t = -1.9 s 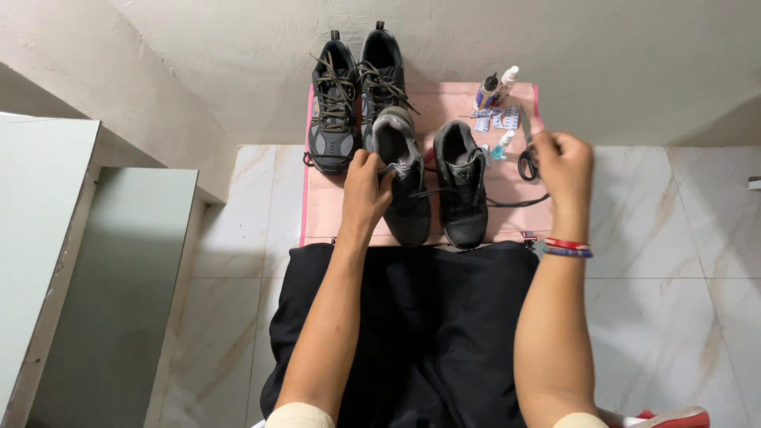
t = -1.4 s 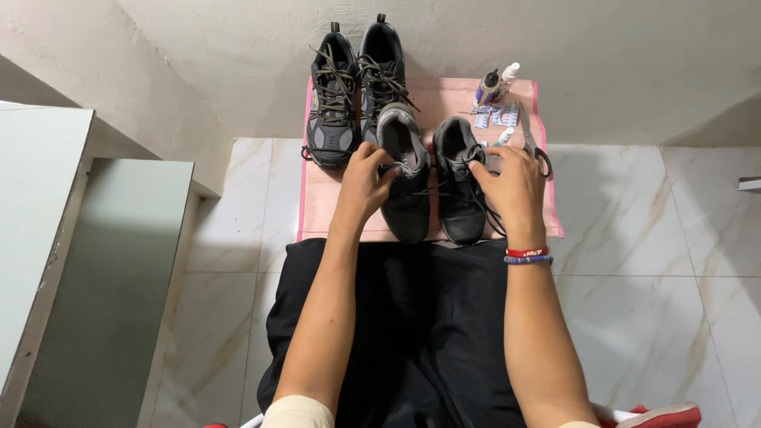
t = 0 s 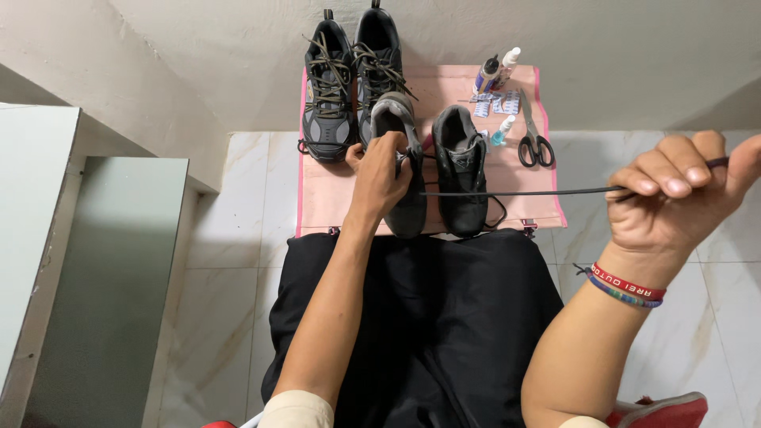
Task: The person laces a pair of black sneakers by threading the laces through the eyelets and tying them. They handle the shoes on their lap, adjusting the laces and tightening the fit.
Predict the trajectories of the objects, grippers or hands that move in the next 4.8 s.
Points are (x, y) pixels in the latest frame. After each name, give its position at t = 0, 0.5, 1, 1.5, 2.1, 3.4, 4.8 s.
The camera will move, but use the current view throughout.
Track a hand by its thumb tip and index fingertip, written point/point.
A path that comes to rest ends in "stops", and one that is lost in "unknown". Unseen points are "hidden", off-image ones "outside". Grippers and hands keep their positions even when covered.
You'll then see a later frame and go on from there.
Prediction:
black shoelace: (523, 193) (510, 196) (425, 184) (435, 190) (424, 194) (417, 199) (287, 204)
left hand: (402, 165)/(406, 149) (422, 168)/(413, 165) (419, 171)/(412, 161) (420, 169)/(410, 163) (420, 173)/(407, 177) (402, 198)/(403, 194) (133, 198)/(133, 190)
right hand: (759, 142)/(711, 187) (583, 118)/(577, 104) (420, 191)/(422, 173) (449, 176)/(443, 179) (425, 199)/(427, 193) (417, 195)/(417, 196) (423, 178)/(443, 193)

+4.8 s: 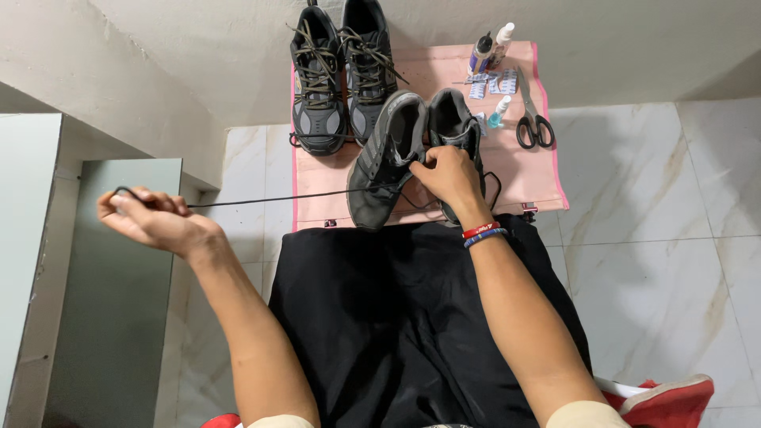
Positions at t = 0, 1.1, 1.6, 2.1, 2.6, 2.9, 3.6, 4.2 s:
black sneaker with grey collar: (386, 162) (399, 155) (398, 154) (397, 155) (394, 135) (397, 155) (397, 155) (404, 148)
black shoelace: (279, 199) (316, 183) (427, 182) (437, 182) (395, 170) (392, 150) (399, 152) (394, 179)
left hand: (120, 200)/(120, 193) (390, 171)/(402, 135) (392, 163)/(402, 140) (389, 159)/(399, 137) (400, 166)/(406, 137) (377, 137)/(395, 113) (383, 150)/(386, 138) (388, 177)/(389, 173)
right hand: (415, 165)/(436, 179) (425, 149)/(430, 151) (432, 180)/(433, 185) (506, 168)/(519, 224) (393, 198)/(348, 183) (386, 149)/(381, 148) (413, 159)/(407, 159) (403, 178)/(396, 169)

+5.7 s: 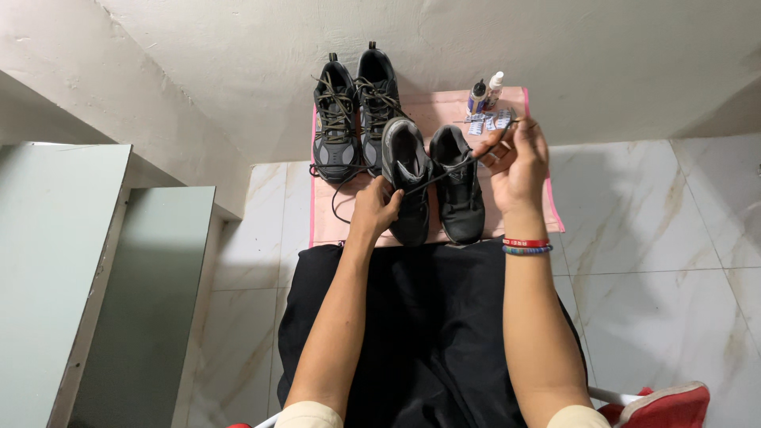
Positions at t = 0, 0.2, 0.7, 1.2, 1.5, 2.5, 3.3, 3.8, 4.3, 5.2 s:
black shoelace: (444, 175) (467, 180) (461, 203) (417, 196) (418, 198) (423, 186) (422, 186) stops
left hand: (402, 194)/(394, 193) (402, 192)/(389, 195) (401, 215)/(394, 212) (393, 201)/(389, 196) (394, 201)/(390, 198) (403, 210)/(405, 203) (398, 213)/(397, 205) (412, 215)/(407, 203) (409, 212)/(399, 207) (405, 212)/(394, 205)
right hand: (523, 122)/(516, 124) (596, 110)/(593, 106) (587, 187)/(587, 182) (428, 202)/(433, 197) (428, 201)/(430, 199) (435, 182)/(432, 179) (436, 181)/(434, 180) (430, 181)/(428, 176) stops

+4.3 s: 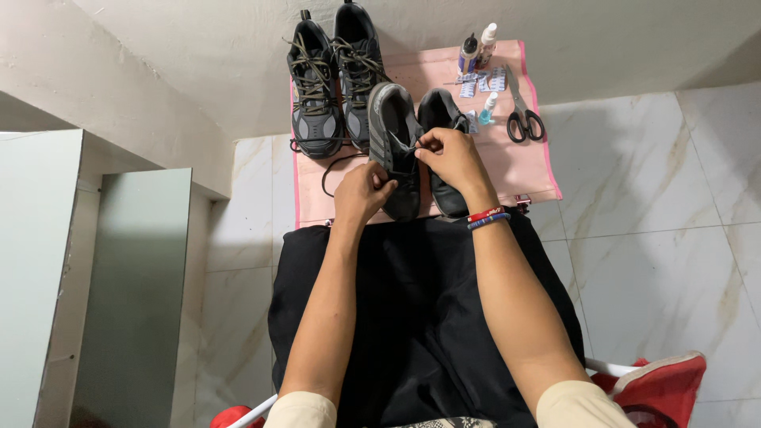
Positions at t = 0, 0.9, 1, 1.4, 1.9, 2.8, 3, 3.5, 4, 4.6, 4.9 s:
black shoelace: (404, 160) (404, 159) (404, 160) (400, 163) (405, 155) (410, 151) (418, 149) (418, 148) (416, 149) (397, 170) (401, 176)
left hand: (396, 185)/(386, 180) (392, 185)/(379, 178) (392, 185)/(380, 179) (392, 186)/(382, 179) (393, 186)/(380, 180) (389, 187)/(381, 179) (385, 184)/(379, 182) (378, 172)/(376, 167) (386, 171)/(386, 159) (383, 181)/(381, 166) (397, 187)/(377, 178)
right hand: (418, 153)/(417, 143) (417, 154)/(413, 144) (416, 154)/(413, 143) (413, 151)/(410, 140) (424, 147)/(421, 137) (429, 139)/(427, 131) (445, 132)/(443, 123) (444, 134)/(441, 125) (439, 136)/(435, 128) (438, 150)/(431, 145) (439, 164)/(425, 166)

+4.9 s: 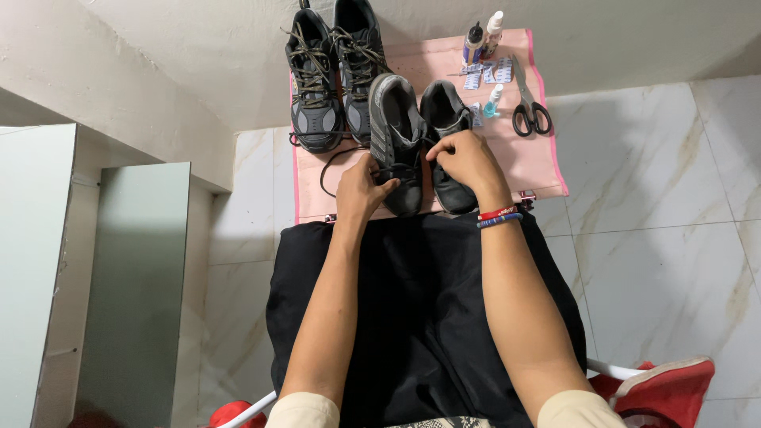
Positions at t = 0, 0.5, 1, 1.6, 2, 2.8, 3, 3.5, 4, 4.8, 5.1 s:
black shoelace: (403, 170) (405, 172) (401, 172) (407, 169) (408, 171) (412, 171) (411, 168) (419, 168) (415, 166) (436, 162) (428, 177)
left hand: (399, 181)/(379, 172) (396, 184)/(376, 175) (396, 185)/(376, 176) (386, 162)/(389, 131) (382, 153)/(383, 131) (385, 151)/(386, 130) (384, 151)/(385, 129) (383, 153)/(384, 131) (389, 154)/(380, 127) (391, 156)/(390, 126) (392, 156)/(390, 126)
right hand: (443, 158)/(428, 160) (424, 164)/(421, 168) (414, 170)/(420, 175) (412, 161)/(421, 168) (413, 165)/(420, 168) (422, 168)/(424, 174) (420, 152)/(420, 167) (434, 154)/(437, 159) (412, 160)/(418, 164) (463, 108)/(468, 83) (445, 135)/(437, 134)

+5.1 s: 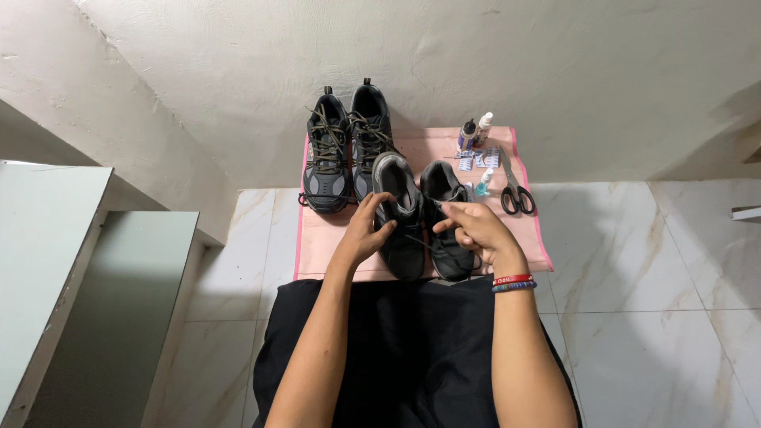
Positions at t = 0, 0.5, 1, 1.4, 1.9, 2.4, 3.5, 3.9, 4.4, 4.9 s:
black sneaker with grey collar: (400, 218) (400, 216) (400, 216) (400, 216) (399, 217) (401, 221) (405, 235) (402, 234) (398, 235) (398, 242)
black shoelace: (429, 243) (458, 211) (476, 220) (517, 229) (527, 245) (420, 263) stops
left hand: (397, 222)/(396, 196) (397, 222)/(397, 194) (393, 224)/(395, 196) (389, 228)/(405, 199) (394, 214)/(398, 211) (394, 203)/(396, 204) (397, 221)/(393, 193) (394, 222)/(395, 196) (339, 205)/(309, 186) (350, 206)/(305, 183)
right hand: (445, 207)/(437, 206) (508, 184)/(492, 187) (558, 170)/(559, 147) (597, 187)/(591, 161) (652, 203)/(681, 176) (415, 207)/(425, 196) (423, 222)/(424, 235) (420, 229)/(424, 242) (412, 188)/(426, 165) (356, 168)/(396, 129)

